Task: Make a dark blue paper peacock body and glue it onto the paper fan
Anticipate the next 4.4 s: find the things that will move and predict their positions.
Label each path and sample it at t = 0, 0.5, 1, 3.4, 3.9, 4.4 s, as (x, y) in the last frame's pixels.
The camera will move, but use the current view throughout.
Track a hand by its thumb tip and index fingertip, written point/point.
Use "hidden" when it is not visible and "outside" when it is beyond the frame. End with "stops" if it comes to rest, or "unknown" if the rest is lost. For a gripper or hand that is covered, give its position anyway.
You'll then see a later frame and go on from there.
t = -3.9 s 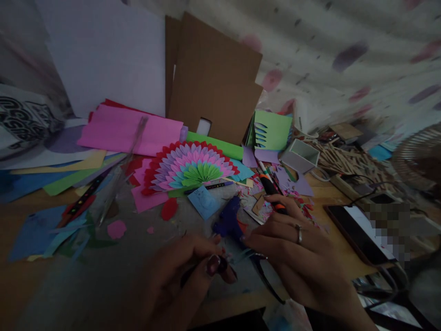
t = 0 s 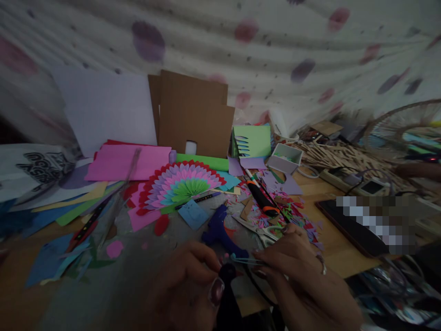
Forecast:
dark blue paper peacock body: (227, 287) (225, 281) (224, 276) (234, 295) (236, 298) (238, 302)
teal tweezers: (249, 261) (250, 262) (249, 261) (282, 279) (277, 268) (279, 269)
right hand: (262, 255)/(255, 261) (262, 255)/(253, 261) (260, 255)/(254, 260) (244, 264)/(239, 272) (248, 276)/(232, 264) (238, 273)/(236, 282)

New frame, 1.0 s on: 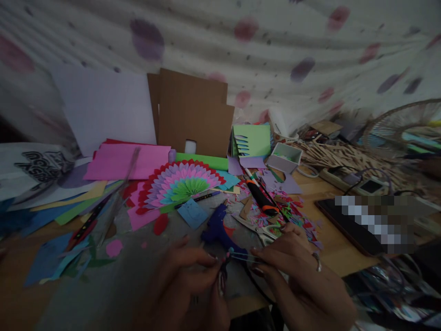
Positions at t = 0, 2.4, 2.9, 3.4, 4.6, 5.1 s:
dark blue paper peacock body: (223, 274) (233, 293) (235, 296) (237, 300) hidden (160, 249)
teal tweezers: (248, 259) (281, 277) (276, 266) (278, 268) (267, 236) (297, 251)
left hand: (206, 272)/(222, 281) (208, 283)/(220, 320) unknown
right hand: (259, 254)/(253, 258) (243, 263)/(238, 270) (247, 274)/(231, 262) (237, 271)/(235, 281) (252, 229)/(243, 235) (284, 224)/(272, 226)

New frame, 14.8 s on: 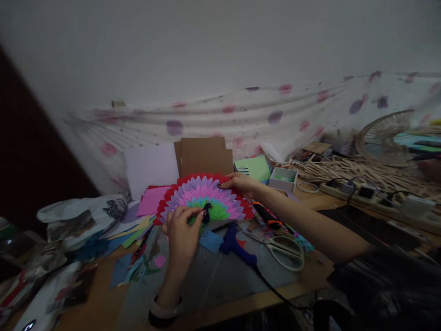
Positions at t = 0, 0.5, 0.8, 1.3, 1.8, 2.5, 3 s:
dark blue paper peacock body: (206, 213) (204, 209) (197, 211) (190, 213) (212, 218) (208, 225) (203, 228)
multicolored paper fan: (203, 199) (198, 196) (191, 196) (179, 198) (201, 200) (196, 210) (194, 215)
left hand: (201, 212)/(204, 212) (195, 211)/(183, 218) (189, 211)/(171, 214) (182, 214)/(177, 214) (204, 219)/(197, 220) (208, 230)/(199, 225) (203, 232)/(194, 226)
right hand: (214, 178)/(212, 179) (215, 176)/(212, 177) (211, 176)/(208, 178) (218, 199)/(228, 200) (209, 232)/(214, 234) (209, 238)/(212, 239) unknown

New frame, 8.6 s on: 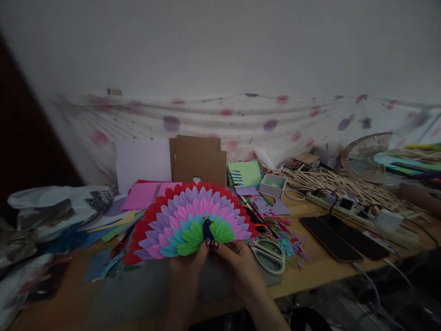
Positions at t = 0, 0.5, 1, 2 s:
dark blue paper peacock body: (207, 232) (208, 240) (169, 227) (182, 238)
multicolored paper fan: (192, 222) (188, 227) (155, 225) (170, 231)
blue hot glue gun: (219, 243) (219, 243) (219, 243) (267, 228)
left hand: (208, 239)/(197, 231) (206, 247)/(195, 236) (167, 233)/(160, 228) (175, 238)/(175, 236)
right hand: (211, 245)/(211, 239) (208, 257)/(210, 245) (274, 247)/(274, 255) (277, 244)/(277, 232)

